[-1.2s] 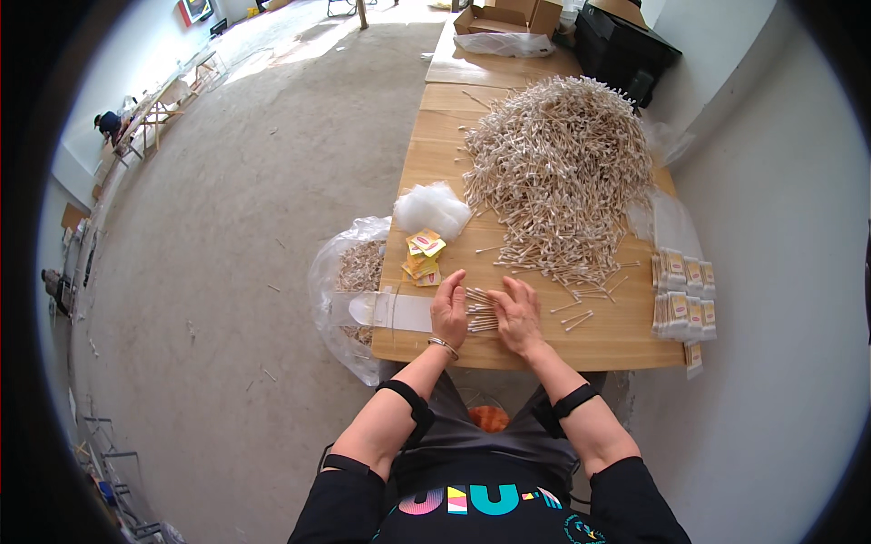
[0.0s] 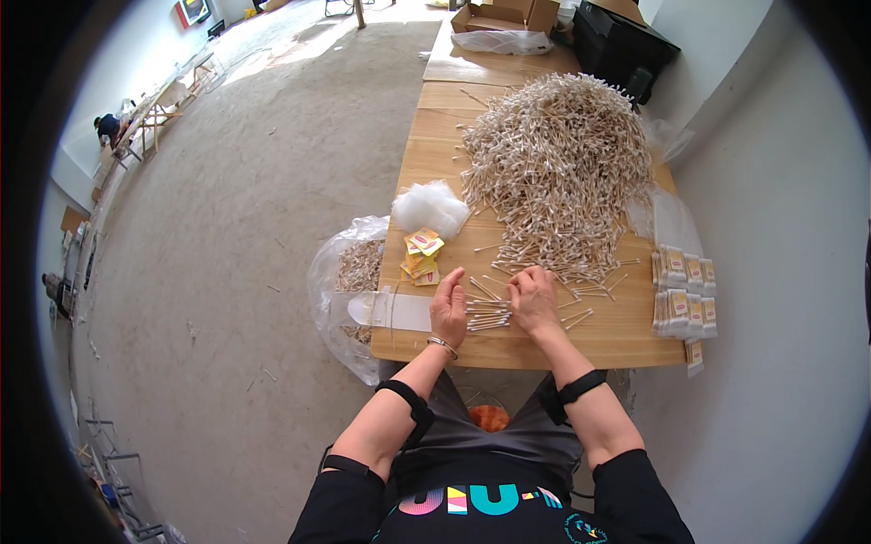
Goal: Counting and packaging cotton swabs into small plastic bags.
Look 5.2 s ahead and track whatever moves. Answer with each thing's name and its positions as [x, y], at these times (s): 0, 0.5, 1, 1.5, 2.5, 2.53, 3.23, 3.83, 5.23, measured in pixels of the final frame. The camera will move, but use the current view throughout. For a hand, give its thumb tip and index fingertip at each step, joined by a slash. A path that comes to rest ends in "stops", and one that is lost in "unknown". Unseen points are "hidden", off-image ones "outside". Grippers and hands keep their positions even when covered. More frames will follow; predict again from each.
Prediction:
left hand: [458, 286]/[460, 271] [456, 285]/[458, 270] [459, 286]/[465, 272] [450, 284]/[458, 270] [450, 286]/[458, 271] [449, 285]/[457, 271] [453, 286]/[462, 272] [453, 287]/[463, 274] [481, 354]/[473, 319]
right hand: [507, 289]/[510, 287] [505, 295]/[501, 286] [479, 323]/[496, 287] [462, 334]/[484, 294] [498, 296]/[502, 276] [494, 296]/[497, 276] [487, 309]/[503, 280] [466, 334]/[492, 291] unknown

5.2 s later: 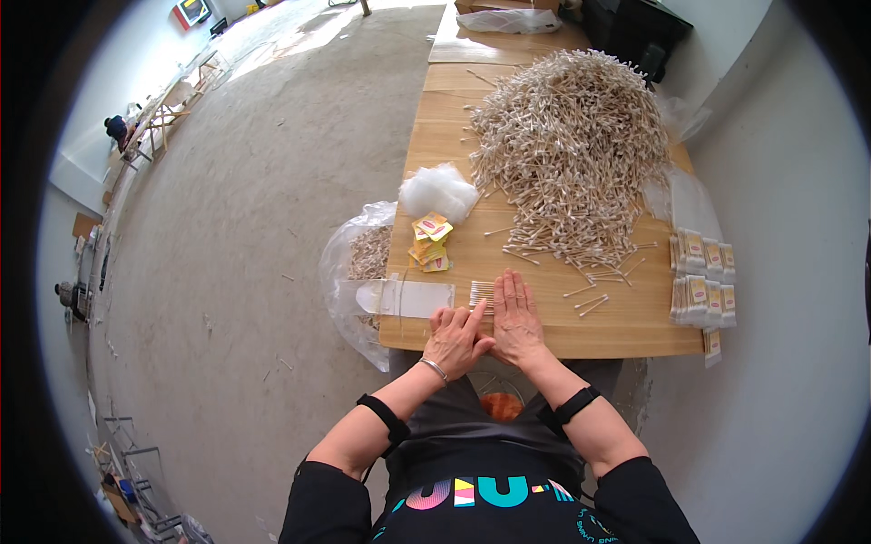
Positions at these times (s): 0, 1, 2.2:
left hand: [492, 341]/[483, 305] [496, 327]/[484, 294] [485, 317]/[480, 284]

